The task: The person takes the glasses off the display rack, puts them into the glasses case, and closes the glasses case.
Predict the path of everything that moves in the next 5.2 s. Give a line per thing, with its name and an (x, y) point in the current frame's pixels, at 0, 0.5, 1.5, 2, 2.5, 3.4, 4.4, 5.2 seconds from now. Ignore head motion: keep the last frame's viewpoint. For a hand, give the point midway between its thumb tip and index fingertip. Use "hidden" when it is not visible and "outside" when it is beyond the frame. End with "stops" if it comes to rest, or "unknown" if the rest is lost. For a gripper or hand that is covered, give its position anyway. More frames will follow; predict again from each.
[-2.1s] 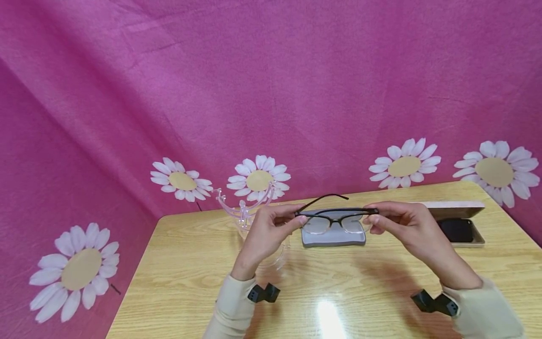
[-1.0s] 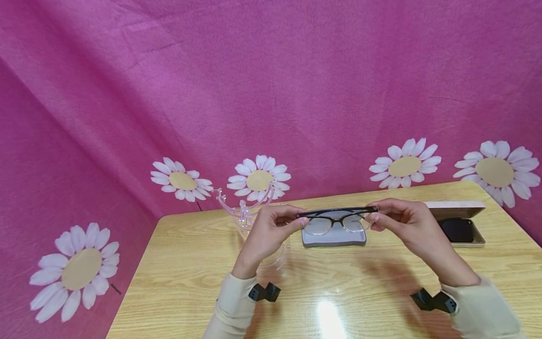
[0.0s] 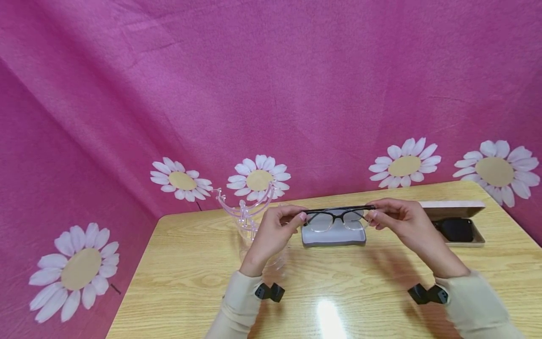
black-framed eyeglasses: (338, 218) (339, 219) (336, 229) stops
left hand: (310, 211) (310, 213) (311, 223) (310, 226) (310, 224) (312, 230) (312, 233) (307, 224)
right hand: (366, 209) (366, 210) (361, 222) (360, 225) (361, 226) (359, 225) (357, 231) (363, 227)

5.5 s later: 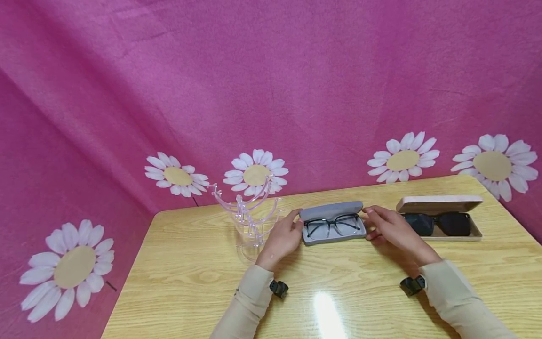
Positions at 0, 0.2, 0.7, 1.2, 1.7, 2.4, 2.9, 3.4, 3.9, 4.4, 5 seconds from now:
left hand: (303, 210) (305, 210) (305, 211) (305, 220) (305, 221) (309, 222) (310, 225) (309, 228) (308, 226) (306, 222) (325, 213)
right hand: (363, 209) (364, 206) (363, 214) (363, 214) (362, 216) (361, 215) (361, 218) (360, 219) (358, 218) (358, 217) (386, 218)

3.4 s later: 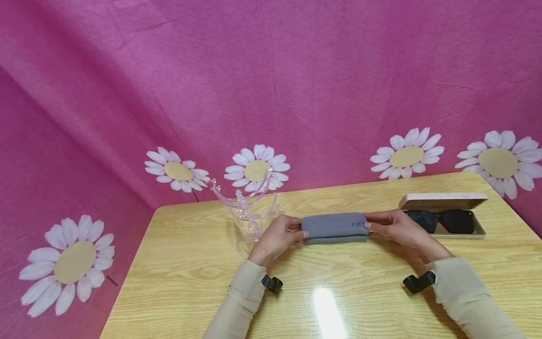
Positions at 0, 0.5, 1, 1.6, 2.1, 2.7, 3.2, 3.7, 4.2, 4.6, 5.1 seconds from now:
left hand: (310, 224) (310, 223) (307, 219) (326, 210) (361, 215) (386, 213) (397, 210) (401, 202) (400, 200) (399, 204) (400, 208)
right hand: (362, 217) (360, 215) (359, 214) (388, 215) (429, 207) (475, 198) (482, 201) unknown

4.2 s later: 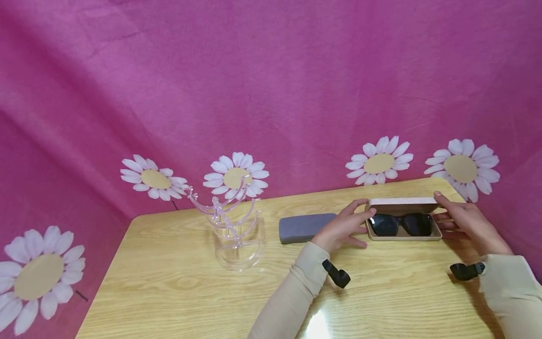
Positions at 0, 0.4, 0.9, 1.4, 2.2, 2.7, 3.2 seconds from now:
left hand: (373, 204) (372, 208) (373, 212) (373, 213) (368, 220) (373, 218) (361, 226)
right hand: (432, 203) (427, 204) (429, 205) (429, 206) (423, 212) (423, 210) (430, 207)

